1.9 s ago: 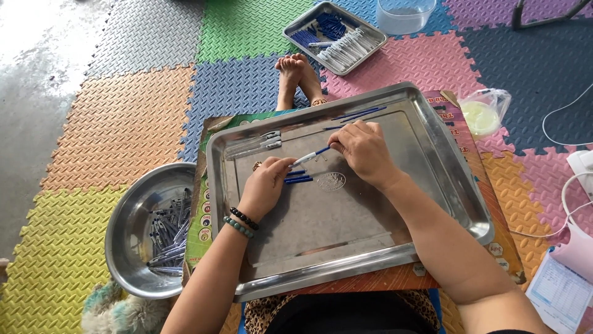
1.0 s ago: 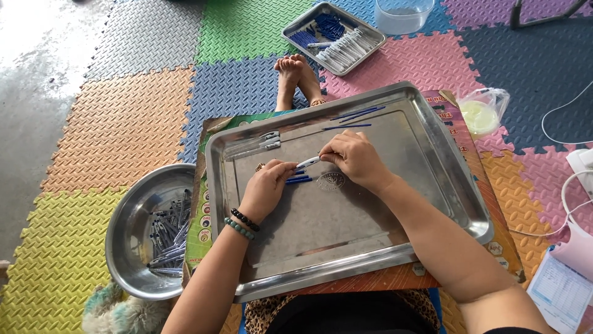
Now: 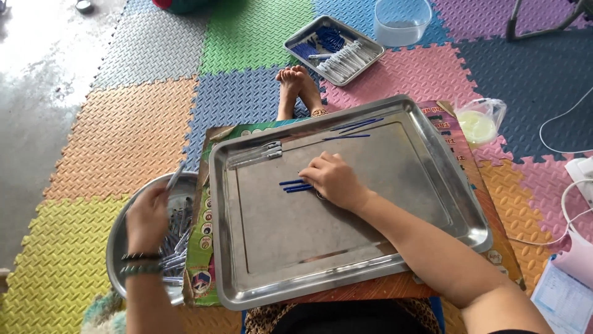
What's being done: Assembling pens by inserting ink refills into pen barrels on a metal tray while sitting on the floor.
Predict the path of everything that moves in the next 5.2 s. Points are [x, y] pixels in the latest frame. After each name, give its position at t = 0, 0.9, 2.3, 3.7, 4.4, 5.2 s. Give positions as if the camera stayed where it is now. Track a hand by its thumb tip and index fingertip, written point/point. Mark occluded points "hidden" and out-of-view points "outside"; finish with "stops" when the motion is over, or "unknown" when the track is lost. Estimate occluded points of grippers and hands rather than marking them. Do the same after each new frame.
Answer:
clear pen barrel with white grip: [257, 161] [257, 166] [279, 165] [283, 174] [280, 171] [273, 173]
thin blue ink refill: [347, 137] hidden [344, 138] [323, 155] hidden hidden
left hand: [168, 195]/[168, 189] [256, 172]/[256, 165] [282, 174]/[279, 159] [285, 179]/[286, 169] [281, 176]/[283, 163] [276, 172]/[276, 163]
right hand: [303, 177]/[303, 176] [328, 149]/[330, 145] [355, 142]/[351, 131] [332, 151]/[332, 149] [311, 162]/[309, 139] [348, 142]/[343, 132]

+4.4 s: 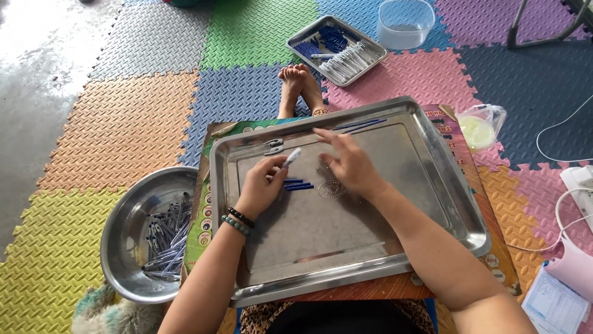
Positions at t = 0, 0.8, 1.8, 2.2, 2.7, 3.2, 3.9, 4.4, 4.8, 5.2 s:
clear pen barrel with white grip: [285, 164] [278, 166] [286, 165] [290, 167] [294, 170] [297, 171] [300, 172] [299, 170] [284, 160] [158, 191]
short blue pen tube: [296, 185] [296, 185] [322, 146] [319, 150] [318, 158] hidden hidden hidden hidden hidden
left hand: [285, 170]/[287, 157] [279, 166]/[280, 156] [286, 172]/[286, 160] [289, 172]/[289, 161] [291, 177]/[295, 164] [292, 178]/[298, 167] [295, 179]/[296, 171] [295, 176]/[296, 170] [278, 170]/[281, 161] [159, 201]/[158, 194]
right hand: [316, 157]/[315, 133] [352, 138]/[347, 128] [327, 150]/[325, 147] [325, 152]/[324, 151] [322, 157]/[322, 154] [319, 163]/[317, 158] [319, 166]/[324, 168] [320, 163]/[324, 170] [319, 163]/[317, 156] [323, 163]/[323, 155]

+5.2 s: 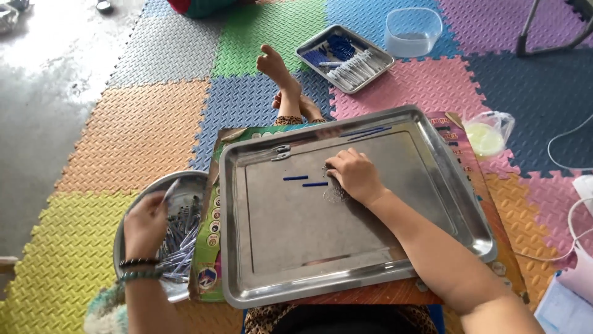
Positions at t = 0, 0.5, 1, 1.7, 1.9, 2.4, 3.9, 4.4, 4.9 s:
clear pen barrel with white grip: [265, 159] [265, 159] [291, 163] [307, 174] [306, 174] [290, 165] [299, 171] [291, 167] [297, 172]
short blue pen tube: [315, 185] [315, 185] [315, 185] [315, 185] [315, 185] [315, 185] [315, 185] [327, 152] [320, 156]
thin blue ink refill: [369, 134] [369, 134] [369, 134] [369, 134] [369, 134] [362, 145] hidden hidden hidden
left hand: [167, 205]/[166, 198] [251, 167]/[255, 154] [286, 168]/[291, 163] [299, 179]/[305, 175] [298, 179]/[304, 175] [283, 171]/[289, 167] [297, 179]/[301, 170] [288, 173]/[291, 167] [293, 178]/[296, 172]
right hand: [329, 171]/[328, 163] [344, 169]/[343, 162] [334, 158]/[335, 154] [327, 168]/[328, 163] [327, 169]/[322, 164] [368, 145]/[369, 139] [327, 154]/[333, 124] [336, 159]/[338, 156] [325, 160]/[325, 158]

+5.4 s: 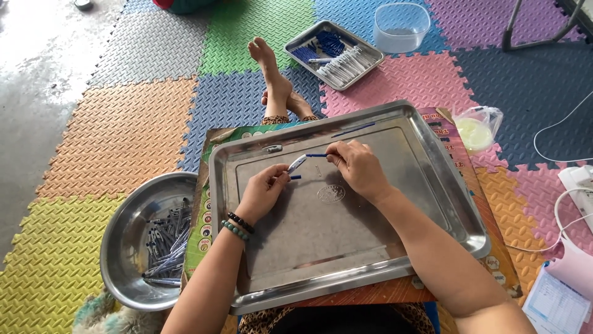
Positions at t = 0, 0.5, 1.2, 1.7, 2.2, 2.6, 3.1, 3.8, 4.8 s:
clear pen barrel with white grip: [289, 170] [297, 175] [299, 176] [300, 177] [301, 175] [300, 176] [198, 157] hidden hidden
clear pen barrel with white grip: [258, 151] [258, 151] [258, 151] [258, 151] [258, 151] [258, 151] [258, 151] [256, 154] [298, 173]
short blue pen tube: [318, 155] [322, 163] [322, 167] hidden hidden hidden hidden hidden hidden
left hand: [285, 176]/[289, 169] [292, 181]/[296, 173] [293, 182]/[297, 174] [294, 182]/[299, 178] [294, 181]/[300, 176] [294, 182]/[300, 178] [193, 167]/[198, 159] [256, 157]/[255, 155] [291, 182]/[294, 174]
right hand: [329, 157]/[328, 154] [325, 157]/[330, 160] [323, 164]/[328, 165] [319, 172]/[323, 170] [319, 164]/[325, 167] [319, 168]/[324, 169] [319, 166]/[324, 166] [333, 163]/[332, 159] [314, 165]/[312, 160]

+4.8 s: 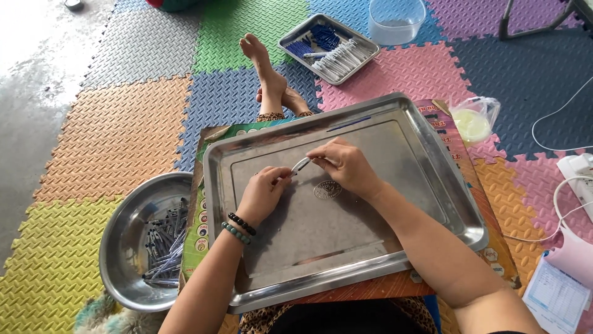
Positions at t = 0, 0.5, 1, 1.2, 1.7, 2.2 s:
clear pen barrel with white grip: [294, 171] [282, 166] [285, 167] [286, 168] [291, 170] [269, 161]
thin blue ink refill: [348, 123] [348, 137] [323, 151] [322, 153] [306, 156] hidden
left hand: [288, 180]/[291, 172] [279, 175]/[282, 168] [279, 179]/[284, 170] [279, 179]/[284, 170] [284, 180]/[287, 170] [268, 166]/[269, 159]
right hand: [311, 162]/[308, 157] [351, 135]/[353, 131] [323, 150]/[329, 146] [322, 151]/[328, 147] [306, 164]/[306, 128] [291, 179]/[298, 175]

